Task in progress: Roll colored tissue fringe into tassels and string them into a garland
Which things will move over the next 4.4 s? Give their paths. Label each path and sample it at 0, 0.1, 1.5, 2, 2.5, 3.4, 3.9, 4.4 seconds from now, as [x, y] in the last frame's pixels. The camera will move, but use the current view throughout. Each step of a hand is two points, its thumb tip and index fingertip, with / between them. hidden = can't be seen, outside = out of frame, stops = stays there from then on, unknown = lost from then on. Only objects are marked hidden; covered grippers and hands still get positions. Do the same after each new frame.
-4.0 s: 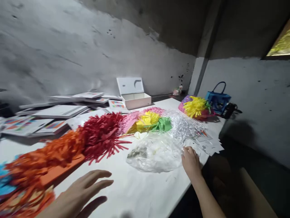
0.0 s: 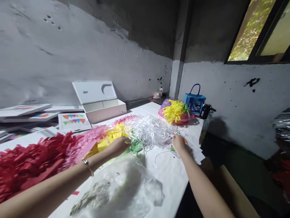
thin white ribbon: hidden [163, 154] outside hidden outside outside hidden hidden
left hand: [132, 146]/[131, 146] [136, 151]/[136, 150] outside outside outside outside/[53, 217] outside unknown

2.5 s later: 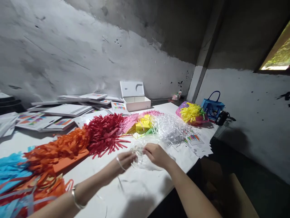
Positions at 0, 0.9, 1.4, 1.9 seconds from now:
thin white ribbon: [121, 179] [110, 167] [111, 179] [85, 191]
left hand: [138, 155]/[134, 160] [136, 140]/[135, 140] [130, 154]/[128, 158] [100, 151]/[100, 158]
right hand: [143, 151]/[144, 154] [155, 146]/[155, 150] [148, 152]/[147, 158] [155, 150]/[155, 156]

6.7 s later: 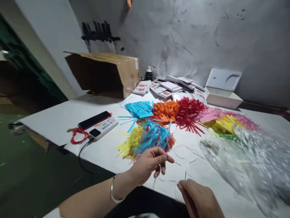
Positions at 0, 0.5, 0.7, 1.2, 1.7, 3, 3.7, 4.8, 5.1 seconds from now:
thin white ribbon: [185, 159] [199, 163] [199, 162] [196, 161] [196, 162] [195, 163] [200, 169] [214, 176] [190, 166]
threading needle: [176, 163] [196, 198] [195, 201] [196, 199] [195, 202] [199, 197] [233, 190] outside [210, 162]
left hand: [169, 155]/[165, 159] [191, 189]/[184, 193] [192, 192]/[184, 198] [191, 189]/[182, 196] [193, 195]/[184, 205] [203, 201]/[195, 212] [196, 179]/[191, 184] [194, 151]/[198, 143] [160, 135]/[158, 123]
right hand: [180, 192]/[177, 194] [212, 215]/outside [215, 217]/outside [213, 209]/[207, 214] [208, 196]/[202, 202] [208, 198]/[204, 201] [246, 193]/[245, 198] outside [208, 171]/[206, 168]

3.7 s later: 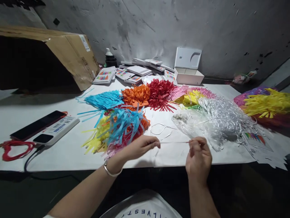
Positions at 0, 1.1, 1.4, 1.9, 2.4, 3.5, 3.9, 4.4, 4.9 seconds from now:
thin white ribbon: [164, 136] [178, 139] [161, 139] [154, 133] [157, 130] [158, 129] [161, 129] [159, 129] [156, 129]
threading needle: [187, 142] [237, 141] [176, 130] hidden hidden [138, 139] [140, 143] hidden hidden
green tissue tassel: [94, 116] [94, 116] [94, 116] [94, 116] [113, 115] [118, 148] [126, 152] [123, 158] [123, 156]
light blue tissue tassel: [124, 124] [124, 124] [124, 119] [134, 121] [144, 124] stops
left hand: [161, 145]/[160, 151] [162, 125]/[165, 117] [130, 121]/[125, 110] unknown
right hand: [194, 140]/[194, 144] [246, 137]/[257, 141] [174, 137]/[174, 136] [116, 128]/[113, 130] [136, 115]/[135, 118] [141, 142]/[138, 145] [143, 145]/[141, 153] [138, 146]/[139, 147] [138, 145]/[139, 143]

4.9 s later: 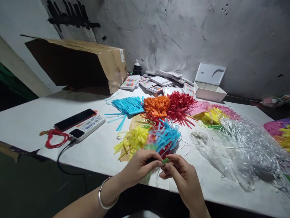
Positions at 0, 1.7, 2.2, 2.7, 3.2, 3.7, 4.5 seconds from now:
thin white ribbon: [184, 148] [181, 144] [182, 148] [183, 151] [184, 155] [185, 152] [185, 150]
green tissue tassel: [150, 173] [155, 179] stops
yellow tissue tassel: [135, 139] [142, 144] [134, 168] [138, 193] [144, 188] [153, 176] [154, 174]
left hand: [161, 163]/[162, 167] [146, 154]/[152, 153] [146, 161]/[146, 159] [149, 167]/[148, 164] [155, 166]/[152, 166] [158, 173]/[158, 173] [160, 170]/[160, 171]
right hand: [166, 164]/[164, 160] [159, 147]/[154, 149] unknown

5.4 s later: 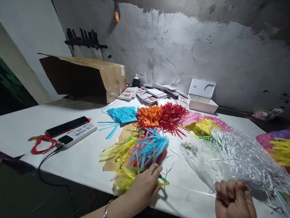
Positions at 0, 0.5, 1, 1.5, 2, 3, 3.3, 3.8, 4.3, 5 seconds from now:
thin white ribbon: [188, 190] hidden hidden hidden [192, 184] [182, 196] [187, 206] [178, 192] [182, 206] outside
threading needle: hidden hidden hidden [175, 167] [165, 172] hidden hidden hidden hidden [153, 184]
green tissue tassel: [159, 179] [195, 162] [202, 172] stops
yellow tissue tassel: [127, 180] [182, 172] [191, 185] stops
light blue tissue tassel: [151, 147] [151, 147] [154, 141] [125, 137] [112, 139] stops
pink tissue tassel: [136, 156] [136, 156] [136, 156] [136, 156] [136, 156] [136, 156] [134, 163] [131, 154] [135, 163] [130, 190]
left hand: [157, 187]/[163, 175] [204, 203]/[208, 181] [146, 144]/[152, 142] [119, 133]/[122, 133] [124, 134]/[129, 128] [142, 142]/[144, 143] [130, 150]/[138, 142] [129, 151]/[135, 149] [138, 174]/[144, 169] [148, 179]/[148, 184]

